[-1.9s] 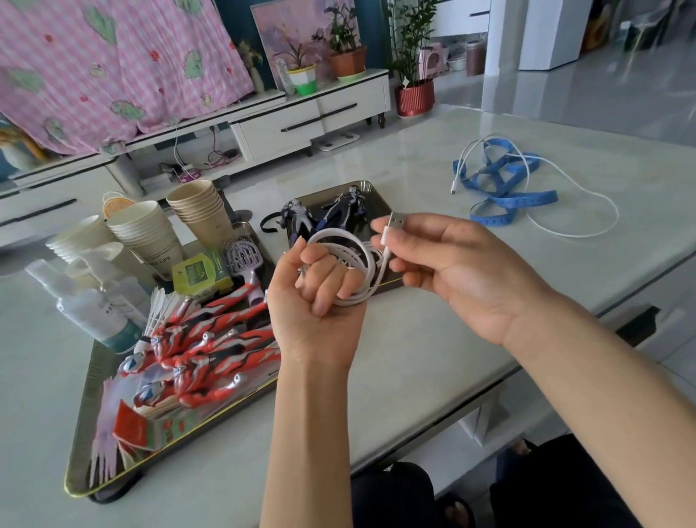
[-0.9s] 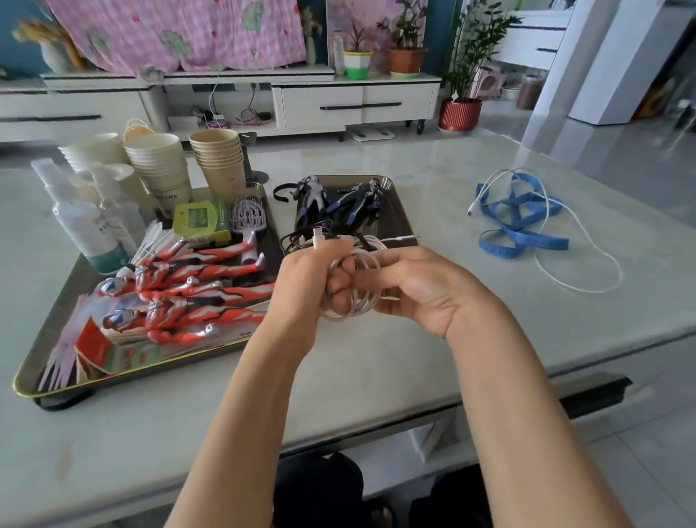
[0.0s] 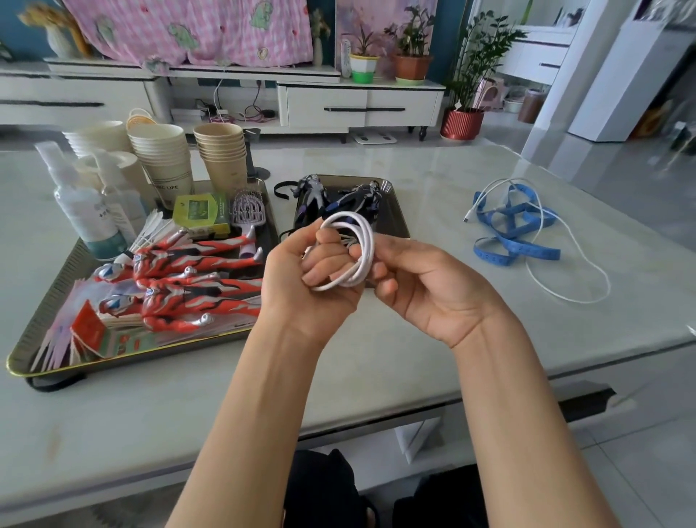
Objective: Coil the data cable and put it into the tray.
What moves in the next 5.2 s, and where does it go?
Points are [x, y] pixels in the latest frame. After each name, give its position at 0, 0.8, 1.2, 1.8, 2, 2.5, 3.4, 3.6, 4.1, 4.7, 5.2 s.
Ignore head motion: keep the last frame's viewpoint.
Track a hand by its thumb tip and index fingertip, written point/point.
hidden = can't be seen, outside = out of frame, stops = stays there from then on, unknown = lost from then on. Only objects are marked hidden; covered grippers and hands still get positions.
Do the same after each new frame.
thick white data cable: [347, 250] [359, 253] [375, 243] [369, 238] [350, 245] [331, 262] [215, 189] [212, 186] [285, 198] [393, 213] [382, 236]
black velcro cable tie: [284, 188] [284, 188] [284, 188] [284, 188] [284, 188] [284, 188] [272, 178] [270, 175] [318, 160] [417, 195] [422, 192]
left hand: [325, 218]/[319, 236] [338, 205]/[365, 231] [342, 221]/[382, 240] [343, 203]/[373, 232] [328, 218]/[343, 236] [320, 217]/[324, 239] [189, 162]/[205, 175] [185, 157]/[200, 170] [266, 163]/[275, 179] [373, 165]/[381, 181] [364, 188]/[370, 215]
right hand: [364, 242]/[350, 244] [367, 219]/[360, 262] [388, 217]/[381, 248] [380, 220]/[373, 244] [355, 236]/[352, 219] [329, 228]/[340, 242] [274, 198]/[268, 192] [268, 180]/[270, 183] [321, 145]/[306, 140] [456, 186]/[443, 184] [392, 172]/[387, 211]

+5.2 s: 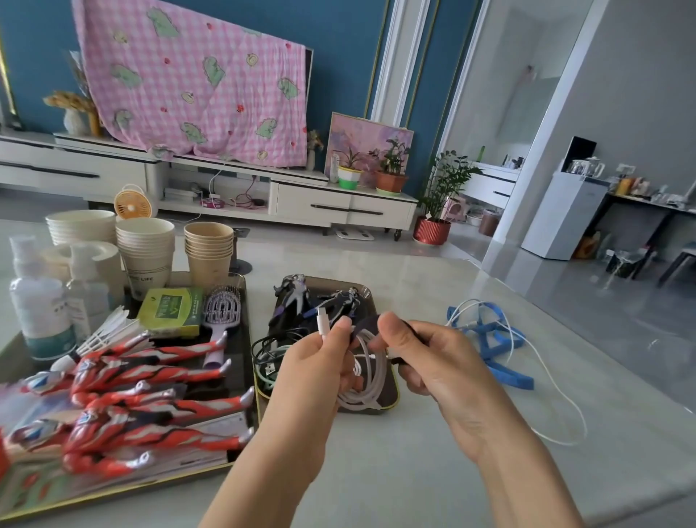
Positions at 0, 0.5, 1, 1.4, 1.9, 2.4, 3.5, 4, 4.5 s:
thick white data cable: [362, 371] [353, 369] [346, 376] [349, 381] [349, 377] [344, 376] [345, 371] [333, 386] [339, 380]
black velcro cable tie: [405, 333] [404, 322] [395, 407] [387, 338] [378, 355] [370, 352] [365, 362] [359, 374] [375, 368]
left hand: [347, 317]/[351, 347] [332, 319]/[338, 344] [327, 330]/[334, 354] [328, 336]/[339, 361] [333, 330]/[337, 356] [320, 316]/[321, 354] [330, 321]/[330, 362] [351, 319]/[332, 376] [388, 345]/[382, 344]
right hand: [379, 321]/[369, 349] [379, 316]/[384, 348] [356, 323]/[361, 392] [384, 356]/[373, 354] [349, 353]/[365, 344] [372, 335]/[364, 350] [340, 348]/[366, 353] [348, 356]/[357, 378] [358, 351]/[370, 365]

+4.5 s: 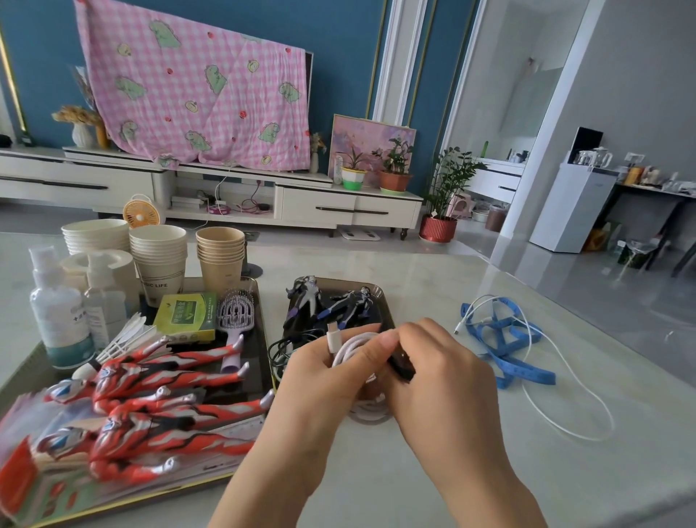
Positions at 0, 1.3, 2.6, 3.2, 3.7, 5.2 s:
thick white data cable: [364, 378] [374, 379] [399, 407] [390, 422] [376, 421] [377, 411]
black velcro cable tie: [399, 365] [387, 323] [402, 381] [376, 410] [371, 410] [365, 371]
left hand: [414, 340]/[405, 340] [370, 318]/[380, 341] [392, 337]/[393, 361] [378, 357]/[387, 373] [370, 364]/[375, 376] [354, 339]/[352, 342]
right hand: [381, 348]/[393, 362] [402, 318]/[395, 313] [394, 354]/[387, 339] [378, 366]/[377, 364] [388, 397]/[365, 375] [362, 337]/[356, 353]

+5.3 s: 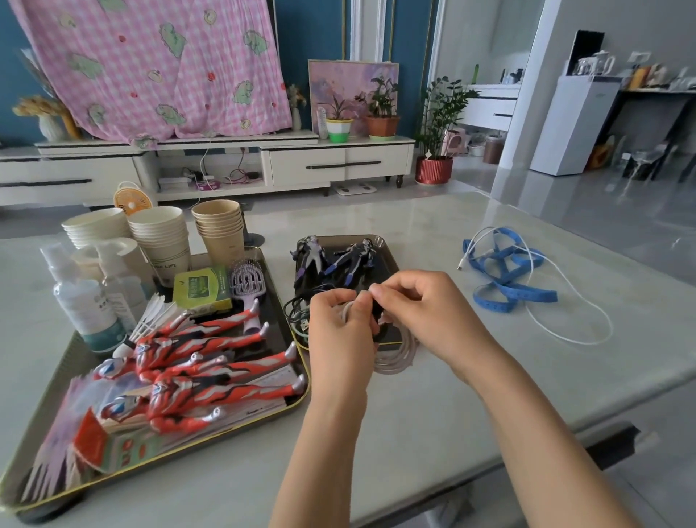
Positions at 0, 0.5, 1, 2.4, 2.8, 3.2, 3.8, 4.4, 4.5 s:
thick white data cable: [389, 342] [398, 356] [382, 344] [328, 359] [358, 306] [344, 303] [371, 308] stops
black velcro cable tie: [377, 309] [387, 329] [369, 323] hidden [379, 293] [381, 296] [385, 301] stops
thin white data cable: [547, 274] [547, 274] [547, 274] [547, 274] [547, 274] [547, 274] [547, 274] [532, 250] [521, 267]
left hand: [362, 287]/[361, 289] [377, 298]/[386, 331] [360, 299]/[373, 322] [324, 316]/[331, 331] [296, 298]/[301, 302] [321, 299]/[329, 296] [473, 306]/[480, 306] [519, 283]/[550, 295] [499, 264]/[534, 280]
right hand: [370, 283]/[368, 300] [380, 292]/[372, 298] [377, 327]/[356, 302] [320, 325]/[321, 339] [380, 284]/[386, 304] [345, 303]/[356, 288] [522, 312]/[543, 295] [567, 264]/[557, 271] [517, 298]/[518, 309]

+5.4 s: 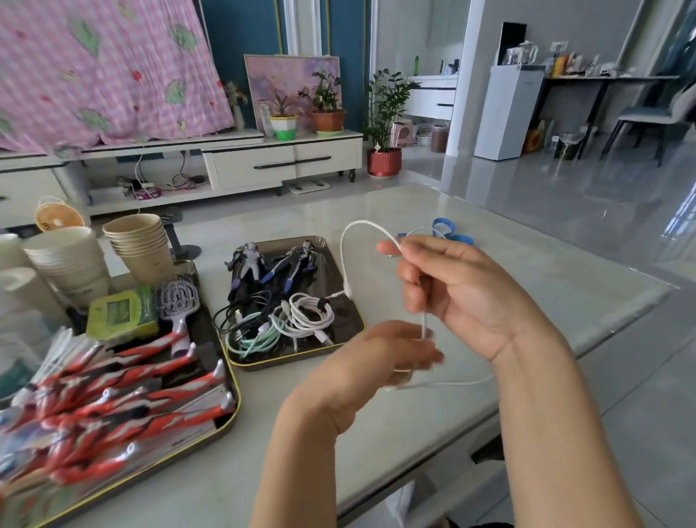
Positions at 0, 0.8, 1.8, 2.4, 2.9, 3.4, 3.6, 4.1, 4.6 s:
thin white data cable: [419, 288] [391, 295] [333, 362] [352, 354] [325, 318] [306, 335] [326, 343] [367, 356] [287, 327]
left hand: [445, 348]/[445, 341] [356, 318]/[375, 333] [268, 289]/[280, 282] [348, 331]/[353, 359] [314, 312]/[338, 324] [254, 280]/[259, 279] [294, 282]/[304, 288] [380, 340]/[395, 383] [261, 285]/[300, 274]
right hand: [399, 249]/[377, 254] [352, 300]/[389, 311] [311, 354]/[330, 389] [347, 360]/[372, 361] [324, 311]/[321, 329] [292, 340]/[311, 363] [327, 377]/[346, 387] [366, 342]/[391, 377] [293, 321]/[285, 346]

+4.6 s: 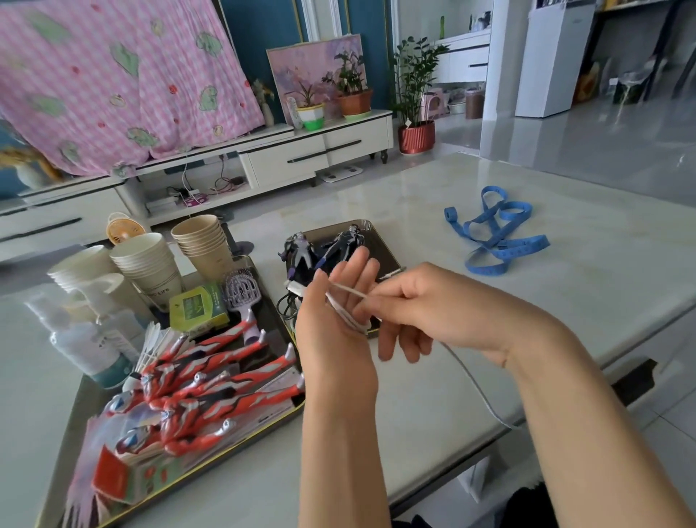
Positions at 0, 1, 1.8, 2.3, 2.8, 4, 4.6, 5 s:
thin white data cable: [350, 307] [412, 343] [359, 303] [432, 350] [383, 290] [365, 289] [398, 320] [404, 350]
left hand: [323, 268]/[358, 254] [432, 291]/[462, 323] [329, 268]/[357, 254] [448, 292]/[479, 349] [403, 273]/[435, 282] [320, 271]/[327, 320] [399, 277]/[385, 326] [409, 305]/[392, 359]
right hand: [359, 299]/[354, 324] [441, 331]/[460, 343] [389, 305]/[382, 324] [444, 338]/[465, 345] [428, 305]/[426, 325] [403, 251]/[384, 239] [394, 320]/[417, 308] [421, 355]/[404, 354]

